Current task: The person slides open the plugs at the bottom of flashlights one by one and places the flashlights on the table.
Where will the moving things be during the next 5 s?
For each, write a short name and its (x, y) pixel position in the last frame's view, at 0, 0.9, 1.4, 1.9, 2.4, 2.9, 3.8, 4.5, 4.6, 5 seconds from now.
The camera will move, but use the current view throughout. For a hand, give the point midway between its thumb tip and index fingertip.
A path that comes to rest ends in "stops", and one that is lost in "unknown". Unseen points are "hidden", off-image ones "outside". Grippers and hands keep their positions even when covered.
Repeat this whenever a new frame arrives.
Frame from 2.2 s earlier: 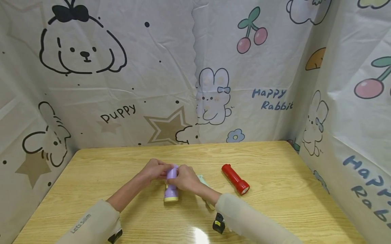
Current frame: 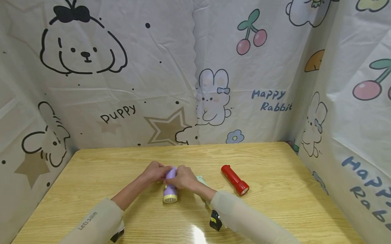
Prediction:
right hand: (167, 180) (167, 180) (167, 180) (167, 180) (166, 179) (167, 181) (169, 171) (176, 165) (178, 164) (183, 164)

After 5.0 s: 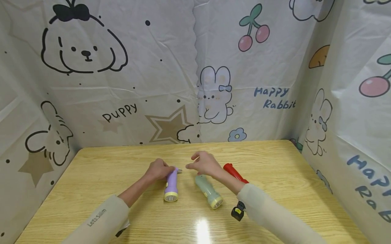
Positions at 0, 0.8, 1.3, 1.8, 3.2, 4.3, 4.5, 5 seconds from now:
right hand: (185, 162) (194, 166) (197, 169) (199, 175) (198, 183) (200, 184) (200, 183) (200, 180)

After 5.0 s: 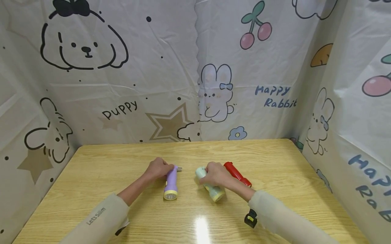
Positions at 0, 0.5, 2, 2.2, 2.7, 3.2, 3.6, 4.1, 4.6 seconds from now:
mint green flashlight with yellow rim: (210, 184) (210, 181) (210, 170) (210, 169) (210, 168) (210, 167) (210, 166) (210, 164) (208, 162)
left hand: (168, 168) (168, 169) (170, 153) (170, 153) (172, 151) (177, 148) (179, 148) (184, 147) (189, 147)
right hand: (200, 179) (201, 175) (201, 162) (201, 161) (200, 159) (201, 159) (201, 158) (201, 157) (199, 156)

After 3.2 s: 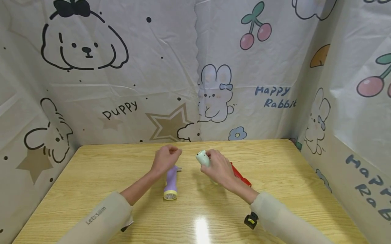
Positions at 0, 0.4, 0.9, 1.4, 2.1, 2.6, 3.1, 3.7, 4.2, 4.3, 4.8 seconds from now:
mint green flashlight with yellow rim: (209, 167) (209, 167) (209, 165) (208, 163) (207, 161) (206, 162) (206, 162) stops
left hand: (176, 149) (179, 148) (183, 147) (188, 147) (192, 147) (191, 148) (191, 147) stops
right hand: (200, 159) (201, 159) (201, 157) (199, 156) (198, 154) (197, 154) (197, 154) (197, 152) stops

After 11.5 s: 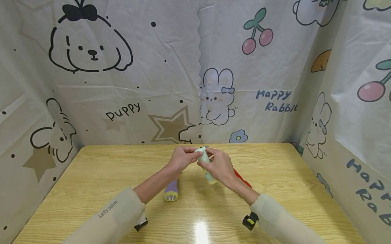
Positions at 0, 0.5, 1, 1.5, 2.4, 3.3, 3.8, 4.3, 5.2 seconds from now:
mint green flashlight with yellow rim: (206, 165) (207, 166) (206, 166) (207, 167) (208, 170) (207, 173) (206, 176) (206, 178) (205, 179)
left hand: (197, 151) (197, 152) (196, 151) (198, 153) (198, 156) (198, 158) (198, 160) stops
right hand: (195, 158) (196, 158) (196, 157) (198, 159) (199, 162) (198, 165) (199, 168) (199, 170) (199, 171)

